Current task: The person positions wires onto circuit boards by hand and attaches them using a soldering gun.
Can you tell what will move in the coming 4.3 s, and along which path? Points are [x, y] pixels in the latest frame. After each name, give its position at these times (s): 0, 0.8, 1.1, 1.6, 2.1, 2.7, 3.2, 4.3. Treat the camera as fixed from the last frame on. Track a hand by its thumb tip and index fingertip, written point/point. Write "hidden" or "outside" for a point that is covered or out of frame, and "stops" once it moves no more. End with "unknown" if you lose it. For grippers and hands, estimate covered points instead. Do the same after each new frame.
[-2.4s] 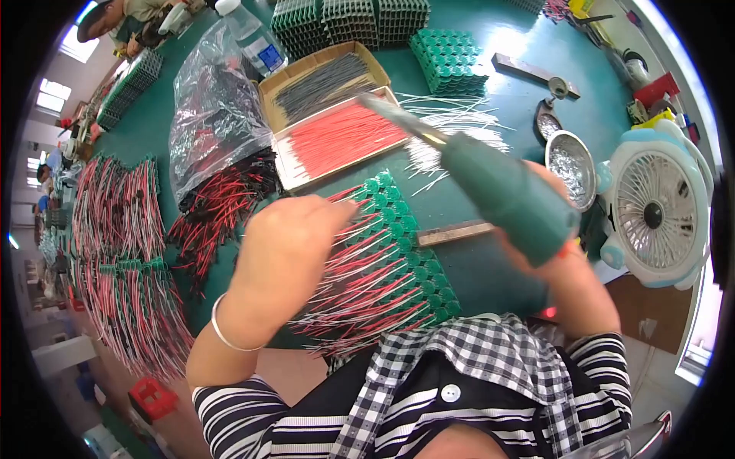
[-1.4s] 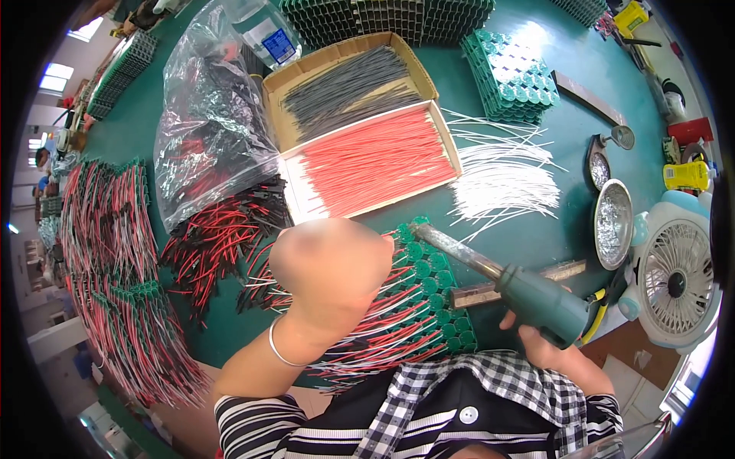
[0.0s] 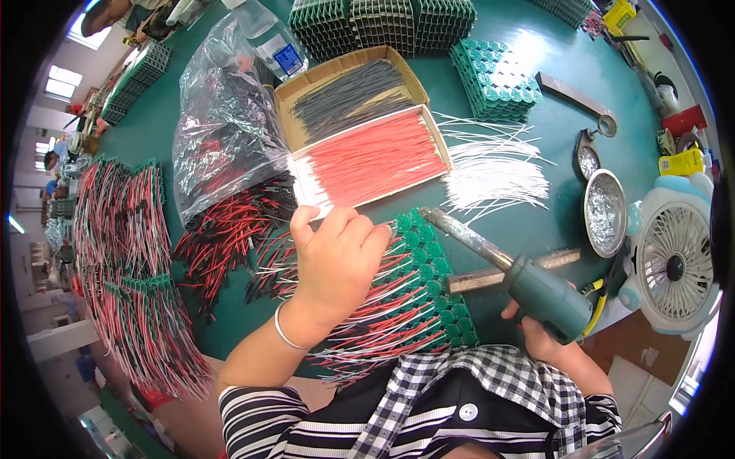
green soldering gun: [540, 295] [519, 299] [517, 298] [542, 307] [528, 312] [520, 310] [531, 310] [628, 300]
left hand: [378, 239]/[383, 234] [385, 254]/[392, 248] [387, 253]/[392, 248] [387, 252]/[390, 248] [389, 267]/[398, 262] [393, 267]/[399, 262] [395, 266]/[398, 261] [387, 266]/[396, 258]
right hand: [520, 322]/[513, 276] [508, 317]/[495, 299] [507, 317]/[496, 300] [522, 327]/[511, 295] [516, 332]/[508, 313] [505, 341]/[504, 320] [512, 334]/[511, 320] [611, 316]/[623, 296]

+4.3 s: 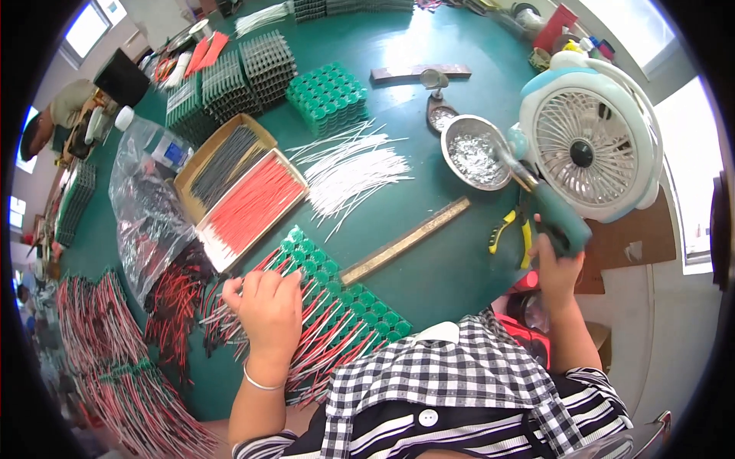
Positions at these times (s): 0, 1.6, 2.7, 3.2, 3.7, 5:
green soldering gun: [555, 215] [448, 290] [465, 291] [458, 295] [480, 288] [486, 299]
left hand: [294, 285]/[295, 275] [312, 296]/[310, 287] [322, 306]/[322, 296] [323, 308]/[323, 298] [321, 302]/[323, 296] [331, 314]/[332, 306]
right hand: [544, 238]/[547, 213] [440, 310]/[426, 304] [458, 314]/[442, 305] [452, 320]/[439, 307] [461, 313]/[451, 306] [466, 323]/[456, 316]

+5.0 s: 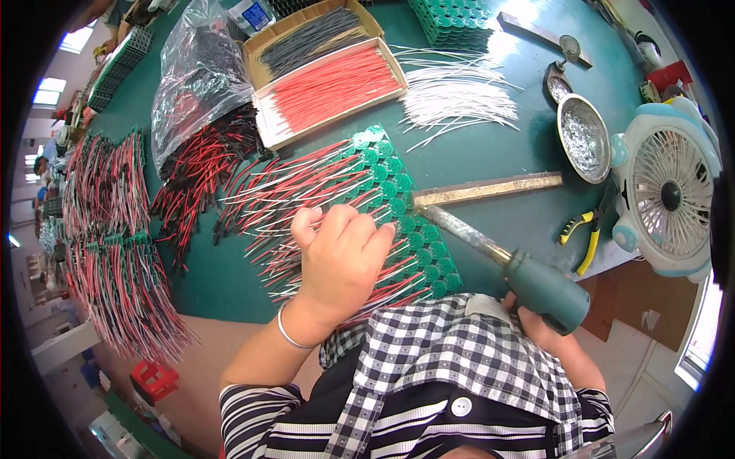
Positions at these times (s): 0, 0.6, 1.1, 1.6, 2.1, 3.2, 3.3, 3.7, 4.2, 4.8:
green soldering gun: [540, 288] [530, 296] [521, 300] [540, 300] [528, 308] [533, 318] [530, 319] [523, 316] [538, 318] [533, 328]
left hand: [380, 239]/[385, 231] [389, 257]/[395, 247] [389, 256]/[394, 248] [388, 255]/[394, 246] [393, 267]/[404, 260] [400, 282]/[408, 276] [401, 284]/[408, 277] [402, 278]/[411, 273] [403, 278]/[410, 273] [405, 288]/[415, 292]
right hand: [510, 305]/[504, 293] [508, 317]/[500, 304] [505, 311]/[500, 302] [515, 316]/[509, 303] [507, 330]/[504, 311] [512, 338]/[507, 323] [509, 340]/[511, 317] [503, 339]/[505, 319] [513, 336]/[514, 317] [515, 346]/[511, 330]

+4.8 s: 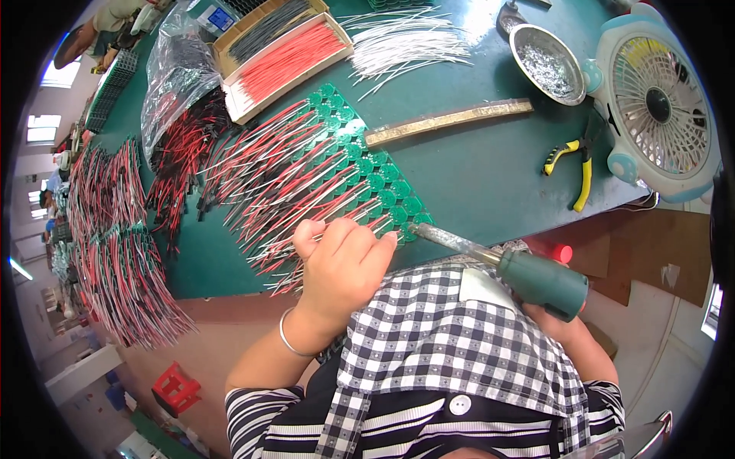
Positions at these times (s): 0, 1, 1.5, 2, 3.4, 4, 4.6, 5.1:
green soldering gun: [536, 280] [565, 251] [572, 177] [571, 156] [606, 187] [617, 193] [628, 179] [612, 175]
pile of red and black connector wires: [186, 153] [186, 153] [186, 153] [186, 153] [186, 153] [186, 153] [186, 153] [210, 164]
left hand: [379, 240]/[388, 242] [381, 244]/[390, 243] [386, 253]/[388, 241] [230, 163]/[233, 156] [261, 91]/[250, 97] [298, 7]/[292, 6] [196, 221]/[164, 187] [202, 223]/[181, 198]
right hand: [518, 304]/[511, 284] [544, 280]/[529, 242] [560, 212]/[552, 181] [563, 186]/[555, 157] [595, 223]/[582, 188] [610, 230]/[595, 192] [617, 209]/[608, 173] [600, 206]/[592, 174]

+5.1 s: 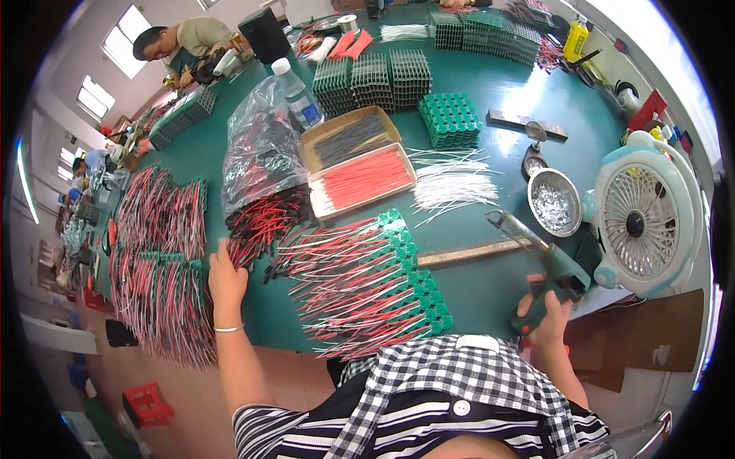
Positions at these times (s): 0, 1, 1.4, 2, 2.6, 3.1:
green soldering gun: [562, 269] [602, 241] [575, 228] [557, 246] [484, 256] [513, 247]
red and black wire with connector: hidden hidden hidden [275, 302] [428, 292] hidden
left hand: [236, 269]/[225, 242] [250, 300]/[222, 281] [248, 307]/[235, 284] [268, 308]/[267, 303] [413, 310]/[413, 313] [397, 290]/[401, 283]
right hand: [550, 291]/[548, 270] [582, 270]/[576, 245] [560, 258]/[556, 229] [538, 275]/[535, 246] [472, 296]/[461, 246] [499, 279]/[490, 236]

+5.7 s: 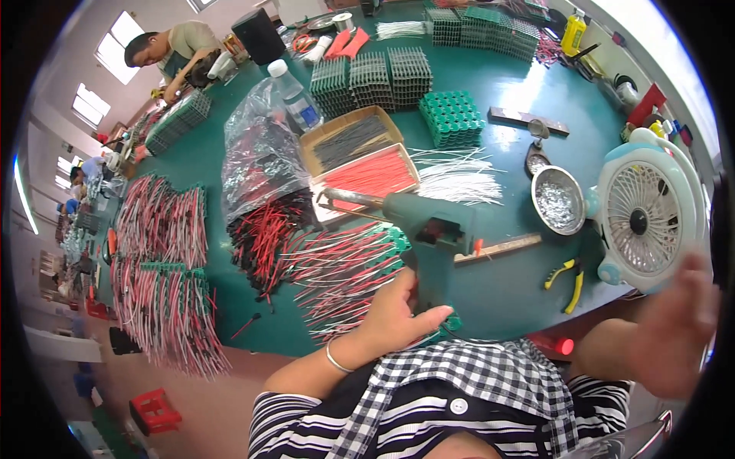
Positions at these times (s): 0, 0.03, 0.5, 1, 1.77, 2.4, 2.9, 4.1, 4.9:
green soldering gun: [427, 223] [426, 222] [420, 226] [399, 218] [418, 223] [498, 235] [677, 171] [508, 252] [488, 258]
left hand: [445, 312]/[436, 275] [445, 311]/[436, 273] [443, 315]/[436, 277] [428, 303]/[420, 266] [442, 315]/[436, 275] [438, 335]/[438, 292] [403, 330]/[407, 296] [370, 233]/[376, 225] [376, 237]/[380, 227]

